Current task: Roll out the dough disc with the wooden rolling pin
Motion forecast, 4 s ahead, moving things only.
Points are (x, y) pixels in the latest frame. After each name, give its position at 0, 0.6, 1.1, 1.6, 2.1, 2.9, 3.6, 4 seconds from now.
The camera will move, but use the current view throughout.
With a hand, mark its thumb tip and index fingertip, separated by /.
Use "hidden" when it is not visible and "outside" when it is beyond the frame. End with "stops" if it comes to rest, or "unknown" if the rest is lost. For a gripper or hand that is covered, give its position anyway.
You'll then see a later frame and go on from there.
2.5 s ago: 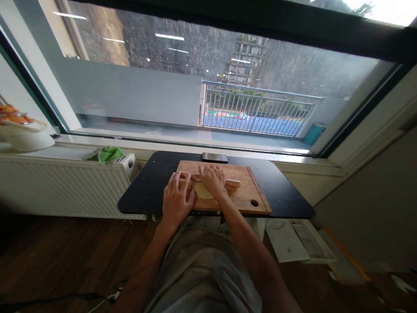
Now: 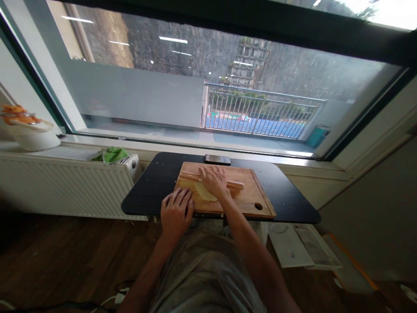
wooden rolling pin: (212, 180) (210, 188) (213, 181) (211, 183) stops
right hand: (200, 172)/(200, 169) (198, 185)/(200, 176) (202, 171)/(203, 171) (200, 177)/(201, 177) (199, 179)/(201, 175) (198, 180)/(200, 169) (197, 176)/(199, 179) (195, 180)/(198, 181)

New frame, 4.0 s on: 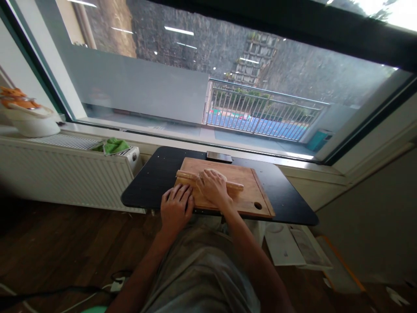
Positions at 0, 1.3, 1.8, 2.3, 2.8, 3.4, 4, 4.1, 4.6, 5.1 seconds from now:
right hand: (196, 176)/(199, 177) (197, 179)/(197, 178) (199, 180)/(199, 174) (197, 185)/(198, 179) (194, 175)/(196, 167) (198, 182)/(198, 173) (198, 189)/(201, 179) (198, 190)/(200, 179) (193, 178)/(197, 168) (195, 187)/(197, 174)

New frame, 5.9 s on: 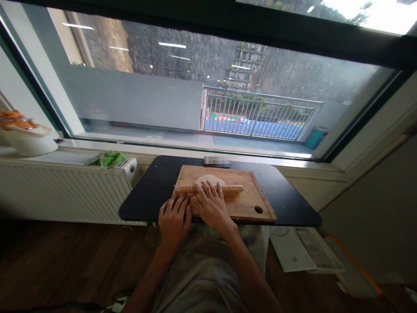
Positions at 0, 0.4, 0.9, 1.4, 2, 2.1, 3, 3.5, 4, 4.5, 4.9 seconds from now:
wooden rolling pin: (208, 189) (208, 184) (209, 190) (209, 179) (209, 184) (209, 180) (210, 185) (210, 180) (210, 185) (210, 183) (210, 187)
left hand: (189, 206)/(191, 197) (189, 206)/(191, 196) (188, 206)/(191, 197) (188, 206)/(192, 196) (188, 206)/(192, 196) (188, 206)/(192, 196) (188, 206)/(192, 196) (189, 205)/(192, 196) (188, 205)/(191, 196) (189, 205)/(192, 197) (196, 189)/(199, 190)
right hand: (193, 198)/(194, 184) (192, 187)/(194, 178) (194, 193)/(195, 182) (191, 180)/(194, 173) (192, 185)/(193, 175) (192, 178)/(194, 170) (197, 185)/(198, 176) (198, 185)/(197, 176) (198, 188)/(196, 177) (197, 188)/(196, 176) (210, 188)/(205, 184)

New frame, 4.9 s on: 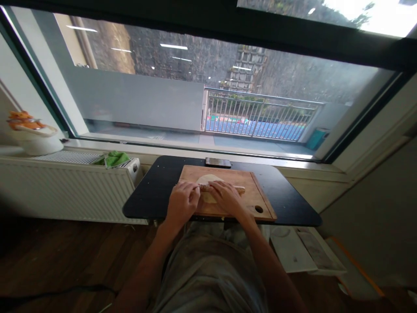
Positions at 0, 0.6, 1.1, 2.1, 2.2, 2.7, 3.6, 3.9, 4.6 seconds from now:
wooden rolling pin: (211, 188) (213, 188) (210, 193) (209, 194) (210, 194) (210, 198) (211, 199) (210, 192) (212, 190)
left hand: (198, 189)/(200, 190) (218, 186)/(214, 187) (213, 189)/(215, 180) (210, 188)/(212, 182) (210, 190)/(212, 183) (214, 192)/(214, 187) (196, 188)/(198, 179) (196, 177)/(198, 165) (202, 181)/(203, 172)
right hand: (211, 188)/(207, 185) (232, 185)/(226, 185) (233, 183)/(226, 187) (236, 185)/(230, 184) (237, 185)/(231, 180) (234, 186)/(231, 179) (235, 190)/(228, 181) (227, 181)/(226, 174) (227, 185)/(224, 185)

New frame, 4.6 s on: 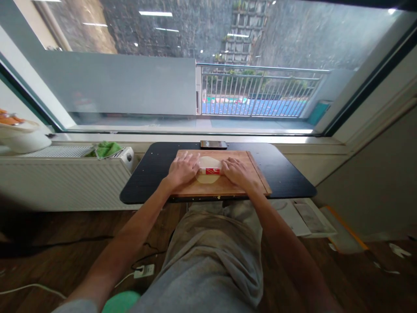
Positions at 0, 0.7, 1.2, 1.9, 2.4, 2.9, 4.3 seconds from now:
left hand: (198, 164)/(198, 155) (198, 155)/(195, 148) (196, 164)/(196, 166) (198, 162)/(198, 163) (199, 157)/(197, 160) (200, 163)/(198, 165) (202, 160)/(200, 162)
right hand: (223, 166)/(221, 166) (221, 159)/(217, 156) (222, 163)/(220, 168) (222, 164)/(221, 167) (220, 161)/(219, 161) stops

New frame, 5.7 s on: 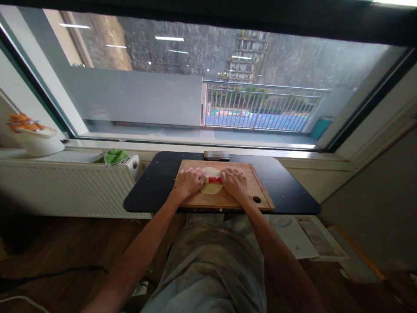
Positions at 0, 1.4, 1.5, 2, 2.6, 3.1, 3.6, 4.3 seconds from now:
left hand: (205, 172)/(202, 174) (206, 179)/(203, 179) (206, 181)/(203, 180) (206, 170)/(205, 169) (207, 183)/(208, 177) (208, 188)/(209, 179) (204, 179)/(204, 173) (200, 187)/(202, 178)
right hand: (223, 172)/(223, 176) (223, 179)/(221, 182) (222, 179)/(220, 182) (219, 173)/(218, 174) (214, 176)/(215, 177) (215, 177)/(215, 178) (218, 177)/(217, 172) (219, 188)/(219, 179)

